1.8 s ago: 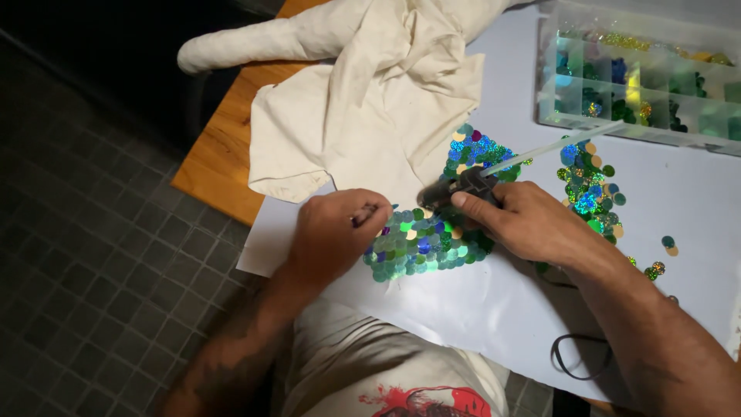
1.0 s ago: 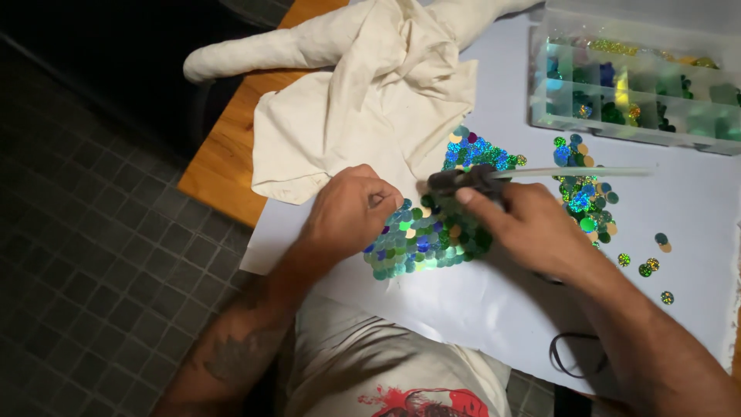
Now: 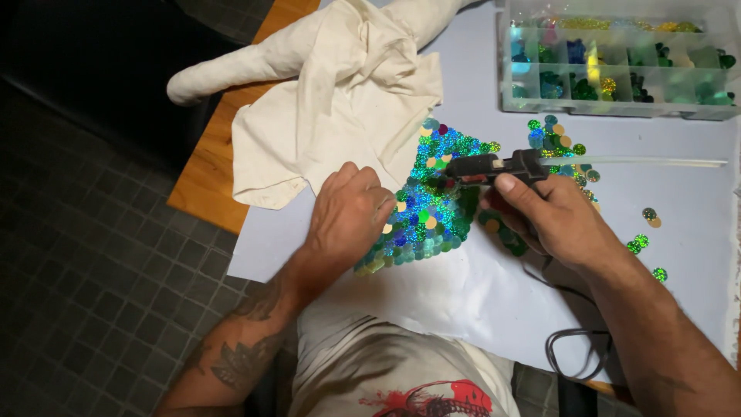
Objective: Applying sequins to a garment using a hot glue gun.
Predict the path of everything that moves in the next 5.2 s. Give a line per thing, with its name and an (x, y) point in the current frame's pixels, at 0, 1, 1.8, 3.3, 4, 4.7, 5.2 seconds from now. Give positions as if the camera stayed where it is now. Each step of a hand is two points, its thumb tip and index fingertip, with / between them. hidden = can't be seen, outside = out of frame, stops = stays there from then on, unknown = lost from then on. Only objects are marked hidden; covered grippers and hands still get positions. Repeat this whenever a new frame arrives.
black hot glue gun: (498, 169) (585, 165) outside (412, 180) (405, 181) (456, 175) (472, 177)
teal sequin: hidden hidden hidden (365, 196) (368, 198) (382, 198) hidden
left hand: (387, 195)/(380, 210) (399, 206)/(405, 196) (554, 171)/(567, 154) (356, 199)/(360, 196) (358, 198)/(362, 196) (374, 199)/(376, 198) (375, 205)/(378, 207)
right hand: (503, 179)/(483, 213) (607, 181)/(539, 179) outside/(714, 164) (403, 180)/(428, 221) (394, 180)/(433, 224) (451, 175)/(479, 226) (466, 178)/(496, 233)

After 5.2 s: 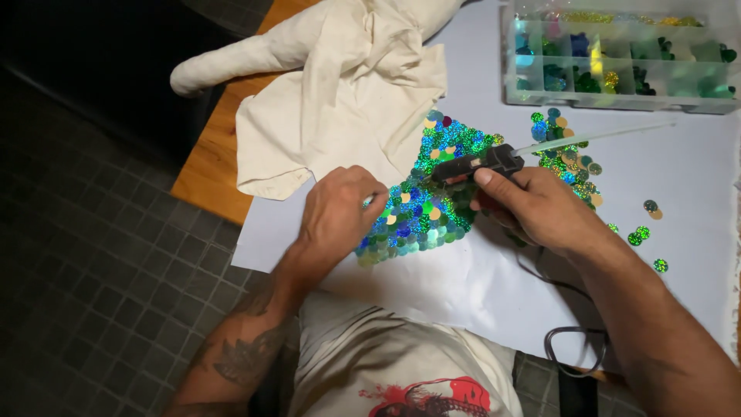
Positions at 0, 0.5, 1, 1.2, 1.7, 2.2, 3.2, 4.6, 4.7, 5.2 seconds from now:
black hot glue gun: (478, 166) (486, 168) (600, 147) (690, 152) (740, 144) (723, 147) (633, 162) (401, 173) (402, 174) (410, 172)
green sequin: hidden hidden hidden hidden hidden hidden (497, 165) (359, 195) (359, 195) (369, 198)
left hand: (380, 196)/(383, 198) (376, 204)/(382, 205) (349, 208)/(384, 195) (353, 184)/(389, 172) (534, 151)/(547, 134) (542, 123)/(548, 129) (492, 161)/(486, 176) (350, 199)/(352, 199) stops
right hand: (473, 166)/(502, 221) (480, 171)/(506, 226) (619, 152)/(559, 169) (718, 156)/(643, 158) outside/(674, 165) outside/(661, 169) (646, 167)/(589, 188) (396, 174)/(423, 217) (394, 175)/(423, 218) (399, 181)/(437, 215)

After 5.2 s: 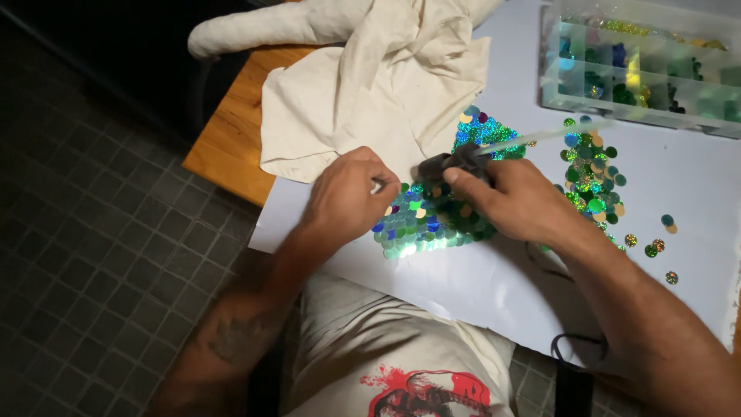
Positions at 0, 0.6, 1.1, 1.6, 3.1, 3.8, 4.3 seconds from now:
black hot glue gun: (456, 164) (508, 161) (555, 166) (706, 153) (434, 166) stops
left hand: (391, 185)/(391, 187) (395, 188)/(390, 192) (400, 186)/(386, 180) (474, 195)/(479, 187) (377, 181)/(383, 177) (378, 184)/(385, 185) (378, 183)/(385, 186)
right hand: (447, 173)/(476, 211) (501, 168)/(528, 222) (559, 174)/(554, 225) (725, 158)/(651, 172) (428, 167)/(444, 206) (421, 167)/(448, 209) (423, 176)/(458, 211)

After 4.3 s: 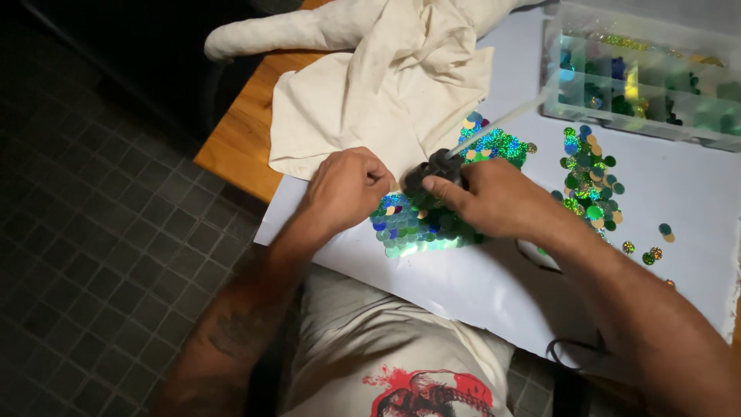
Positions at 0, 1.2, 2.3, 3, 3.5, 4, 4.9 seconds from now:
black hot glue gun: (435, 171) (562, 172) outside (675, 182) (444, 168) (427, 168) (426, 173)
dark teal sequin: hidden hidden hidden (550, 171) (380, 187) (378, 188) (384, 192)
left hand: (383, 183)/(389, 187) (397, 192)/(384, 168) (468, 173)/(465, 174) (533, 166)/(537, 168) (374, 187)/(375, 182) (372, 188)/(373, 183) (377, 188)/(380, 189)
right hand: (426, 176)/(459, 212) (570, 179)/(538, 210) outside/(725, 181) (698, 200)/(627, 178) (435, 174)/(458, 210) (419, 170)/(439, 208) (412, 179)/(451, 212)

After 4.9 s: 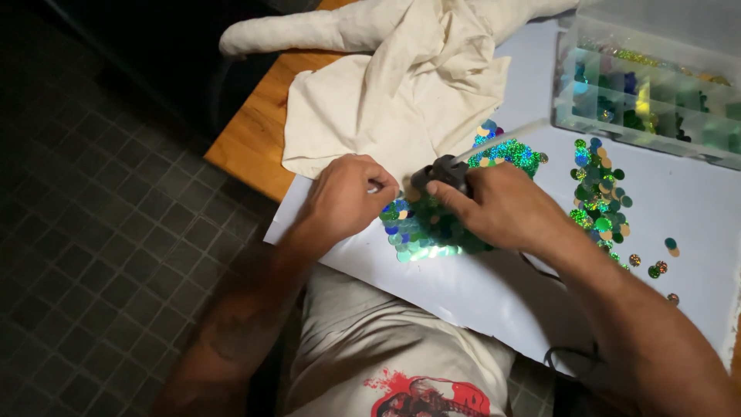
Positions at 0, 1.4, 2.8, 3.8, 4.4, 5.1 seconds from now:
black hot glue gun: (442, 176) (527, 173) (708, 187) (534, 188) (442, 178) (432, 176)
teal sequin: hidden hidden hidden (480, 272) (444, 256) (402, 237)
left hand: (390, 189)/(392, 190) (401, 191)/(394, 184) (513, 208)/(517, 206) (473, 272)/(481, 270) (458, 265)/(460, 268) (400, 233)/(405, 232)
right hand: (429, 181)/(464, 216) (525, 180)/(551, 232) (726, 199)/(651, 196) (542, 199)/(513, 223) (445, 188)/(472, 221) (425, 180)/(451, 218)

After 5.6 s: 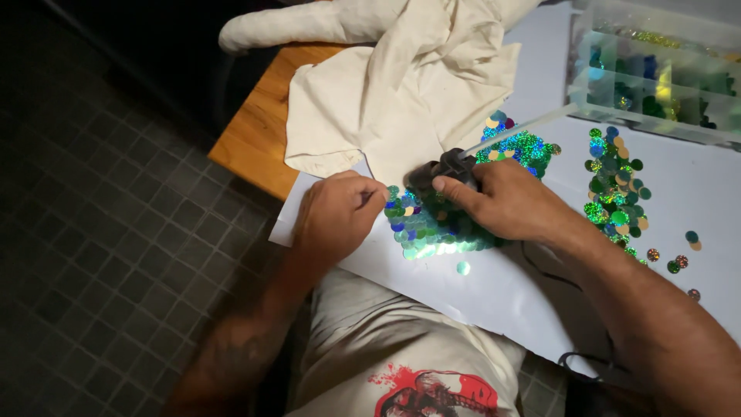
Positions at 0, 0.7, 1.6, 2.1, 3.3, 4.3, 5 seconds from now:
black hot glue gun: (443, 173) (522, 172) (529, 175) (530, 175) (520, 176) (425, 172) (425, 174)
teal sequin: (391, 191) (379, 189) hidden hidden hidden (370, 195) (373, 192)
left hand: (383, 191)/(384, 198) (370, 191)/(378, 172) (392, 192)/(405, 181) (367, 189)/(397, 195) (374, 201)/(375, 216) (360, 198)/(361, 194) (364, 195)/(365, 190)
right hand: (436, 180)/(473, 214) (528, 181)/(506, 216) (534, 186)/(522, 225) (534, 185)/(519, 222) (526, 186)/(506, 218) (418, 177)/(442, 219) (420, 180)/(446, 216)

